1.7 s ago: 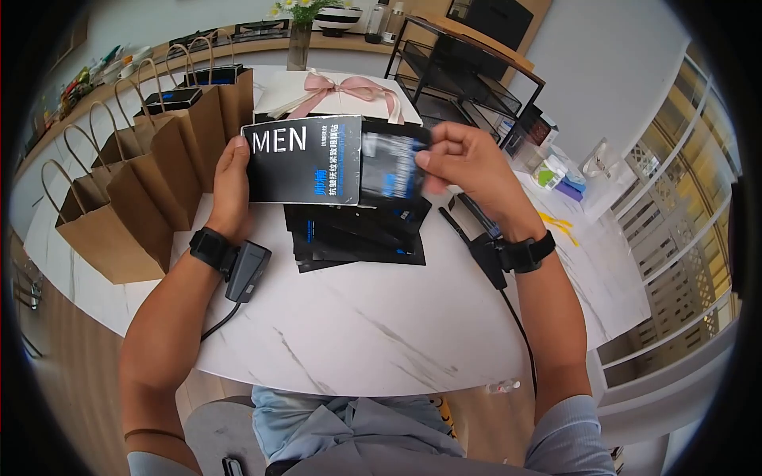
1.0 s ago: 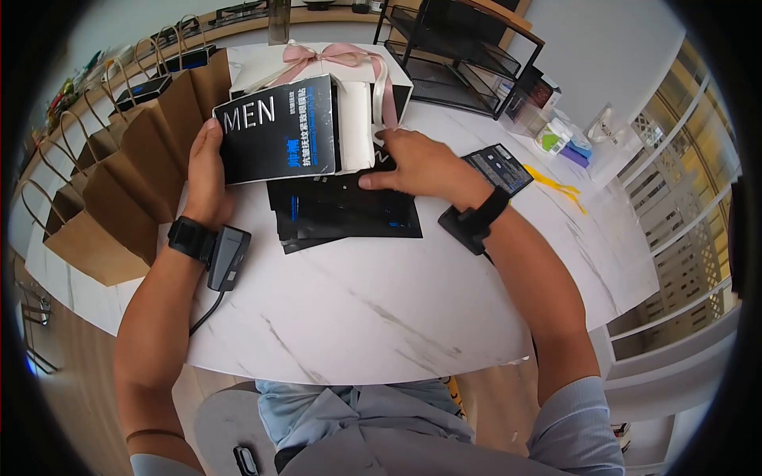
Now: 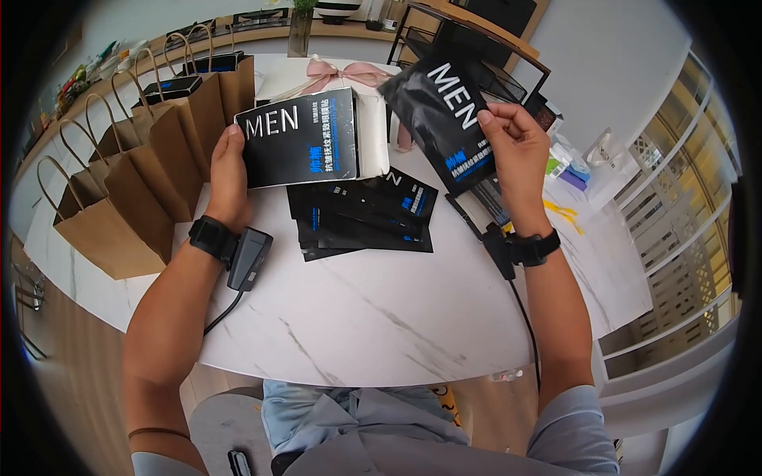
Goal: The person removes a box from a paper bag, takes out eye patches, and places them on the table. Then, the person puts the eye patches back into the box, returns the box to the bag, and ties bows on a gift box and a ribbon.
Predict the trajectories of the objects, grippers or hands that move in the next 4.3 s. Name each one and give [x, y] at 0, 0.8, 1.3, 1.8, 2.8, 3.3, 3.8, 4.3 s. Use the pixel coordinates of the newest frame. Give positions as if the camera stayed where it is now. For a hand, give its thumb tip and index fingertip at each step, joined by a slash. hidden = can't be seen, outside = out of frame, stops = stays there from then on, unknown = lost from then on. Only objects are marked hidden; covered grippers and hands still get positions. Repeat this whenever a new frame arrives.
black MEN eye patch box: [298, 139] [298, 142] [304, 153] [297, 151] [288, 152] [287, 150] stops
black MEN eye patch sachet: [443, 121] [414, 152] [387, 147] hidden hidden hidden hidden hidden
black MEN eye patch sachet: [391, 202] [391, 202] [391, 202] [391, 202] [400, 196] [413, 171] [435, 108] [424, 133]
right hand: [485, 112]/[485, 108] [427, 127]/[427, 123] [394, 120]/[399, 120] [385, 135]/[378, 134] [402, 183]/[417, 179] [424, 151]/[426, 150] [458, 99]/[458, 98] [428, 112]/[430, 113]

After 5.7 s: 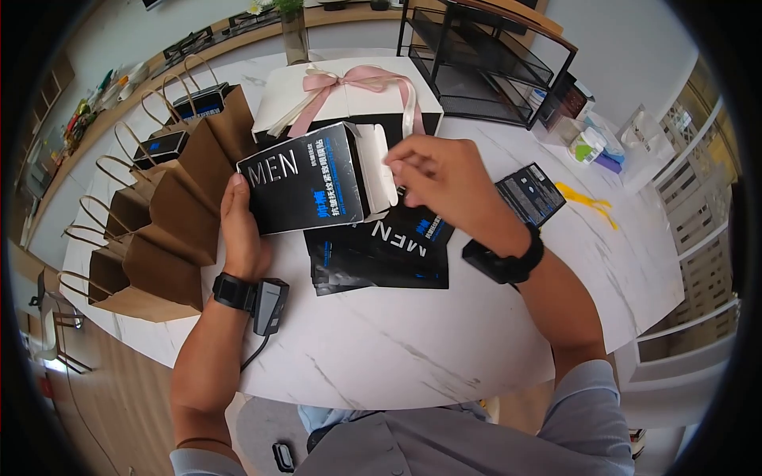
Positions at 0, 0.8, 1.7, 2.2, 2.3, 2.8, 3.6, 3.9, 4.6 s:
black MEN eye patch sachet: [414, 219] [418, 202] [420, 169] [411, 175] [416, 160] [422, 190] [364, 181] hidden hidden
right hand: [390, 168]/[392, 168] [417, 228]/[439, 186] [442, 147]/[432, 115] [437, 152]/[425, 115] [435, 154]/[423, 119] [424, 168]/[405, 141] [367, 178]/[369, 171] [383, 180]/[384, 176] [408, 215]/[418, 193]

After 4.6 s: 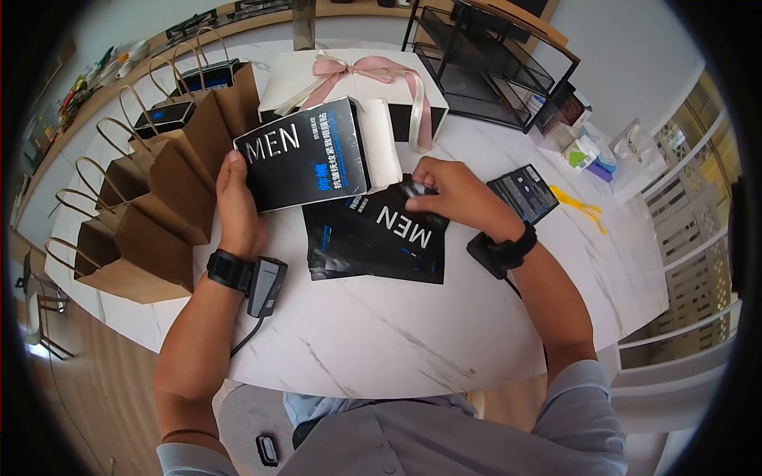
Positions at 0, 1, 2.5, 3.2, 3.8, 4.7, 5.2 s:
black MEN eye patch sachet: [387, 236] [431, 153] hidden hidden hidden hidden hidden
black MEN eye patch sachet: hidden [384, 233] [385, 232] [438, 126] [425, 172] hidden hidden
left hand: [236, 152]/[256, 148] [236, 151]/[259, 147] [240, 149]/[261, 147] [233, 152]/[253, 146] [241, 148]/[264, 144] [243, 150]/[264, 144] [262, 153]/[286, 149]
right hand: [409, 204]/[419, 184] [461, 140]/[457, 130] [396, 218]/[423, 193] [477, 117]/[477, 113] [436, 153]/[437, 146] [387, 165]/[381, 161] [333, 230]/[352, 77]

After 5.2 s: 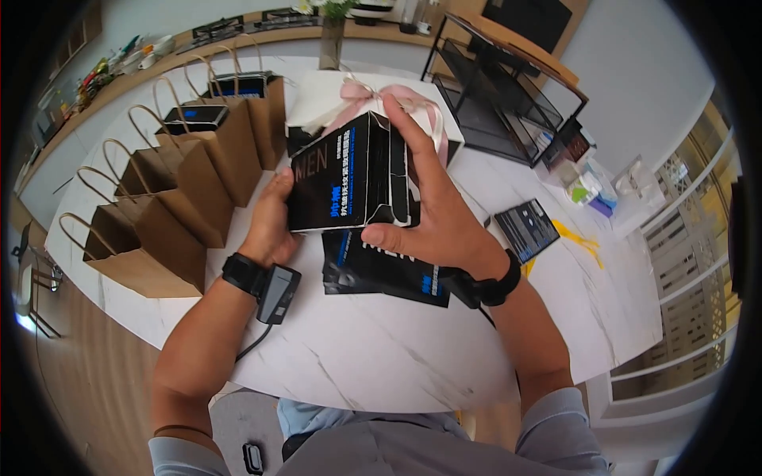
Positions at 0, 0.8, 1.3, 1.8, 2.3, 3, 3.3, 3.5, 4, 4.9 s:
black MEN eye patch box: [339, 176] [326, 169] [324, 165] [322, 149] [169, 71] [146, 161] [167, 169] [175, 160] stops
black MEN eye patch box: [525, 231] [525, 231] [525, 231] [525, 231] [525, 231] [525, 231] [525, 231] [525, 231] [525, 231] [509, 232]
left hand: [288, 167]/[310, 166] [282, 168]/[303, 167] [279, 168]/[302, 161] [278, 158]/[288, 145] [275, 158]/[311, 156] [292, 164]/[319, 158] [280, 167]/[307, 162] [285, 169]/[300, 158] [287, 167]/[313, 162] [297, 167]/[325, 165]
right hand: [362, 247]/[390, 109] [344, 223]/[354, 122] [343, 189]/[358, 103] [358, 124]/[378, 74] outside [144, 151]/[136, 114] [173, 157]/[183, 136] [209, 148]/[214, 144] [614, 422]/[624, 424] [500, 228]/[510, 203]

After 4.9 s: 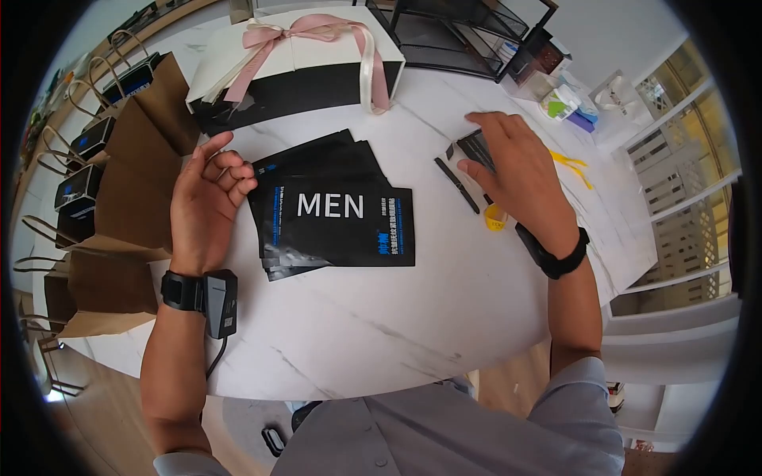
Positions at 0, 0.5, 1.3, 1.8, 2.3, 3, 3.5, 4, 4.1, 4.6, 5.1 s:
black MEN eye patch box: [479, 161] [496, 115] [265, 131] [248, 130] [258, 130] [260, 134] [282, 151] [283, 153] [277, 148] [238, 123] [250, 128]
black MEN eye patch sachet: [344, 225] [344, 225] [344, 225] [415, 91] [428, 106] [410, 129] [405, 151] [364, 151] hidden hidden hidden
black MEN eye patch sachet: hidden hidden hidden [332, 231] [332, 231] [332, 231] [332, 231] [332, 231] [332, 231] [338, 229] [363, 157]
left hand: [197, 149]/[232, 134] [194, 149]/[235, 136] [192, 152]/[215, 130] [176, 148]/[202, 142] [183, 149]/[208, 141] [183, 147]/[204, 129] [202, 148]/[224, 131] [201, 148]/[225, 132] [195, 146]/[223, 135] [187, 150]/[210, 145] [194, 150]/[222, 142]
right hand: [466, 160]/[474, 128] [519, 143]/[498, 103] [385, 178]/[391, 159] [453, 101]/[460, 89] [486, 82]/[484, 82] [450, 109]/[450, 110] [433, 123]/[433, 123] [369, 150]/[364, 135] [376, 139]/[375, 132] [366, 214]/[360, 154] [386, 144]/[396, 123]

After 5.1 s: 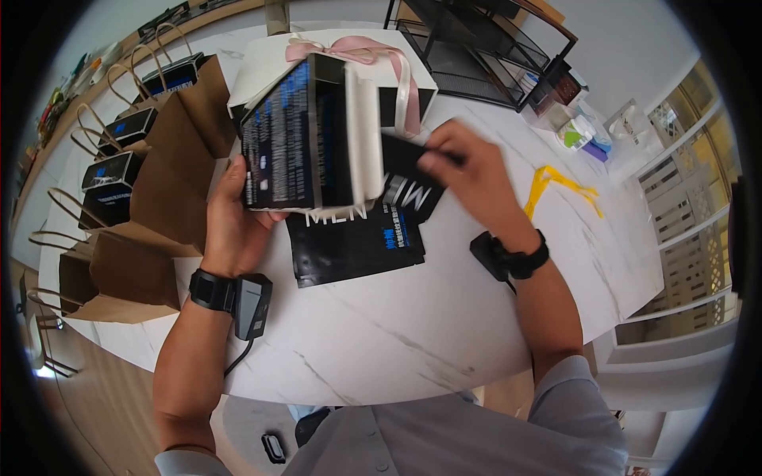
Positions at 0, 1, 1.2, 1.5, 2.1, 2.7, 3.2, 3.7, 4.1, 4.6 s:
black MEN eye patch box: [292, 140] [313, 153] [305, 147] [290, 146] [287, 143] [300, 149] [303, 154] [289, 146] [280, 145] [285, 141]
black MEN eye patch sachet: [399, 178] [393, 149] hidden hidden hidden hidden hidden hidden hidden hidden
black MEN eye patch sachet: [355, 244] [355, 244] [355, 244] [356, 238] [439, 98] [442, 141] [399, 155] hidden hidden hidden
black MEN eye patch sachet: hidden hidden hidden hidden [363, 234] [363, 234] [363, 234] [363, 234] [370, 222] [447, 94]
left hand: [237, 154]/[264, 150] [241, 155]/[265, 143] [238, 152]/[263, 146] [227, 158]/[252, 148] [222, 160]/[243, 152] [229, 156]/[249, 147] [234, 159]/[256, 146] [227, 158]/[248, 149] [218, 159]/[241, 151] [218, 160]/[243, 153]
right hand: [419, 168]/[429, 150] [431, 160]/[423, 116] [443, 149]/[435, 131] [391, 233]/[384, 184] [477, 100]/[480, 88] [477, 117]/[473, 107] [448, 119]/[457, 93] [434, 151]/[419, 143] [406, 209]/[411, 176] [510, 89]/[510, 80]

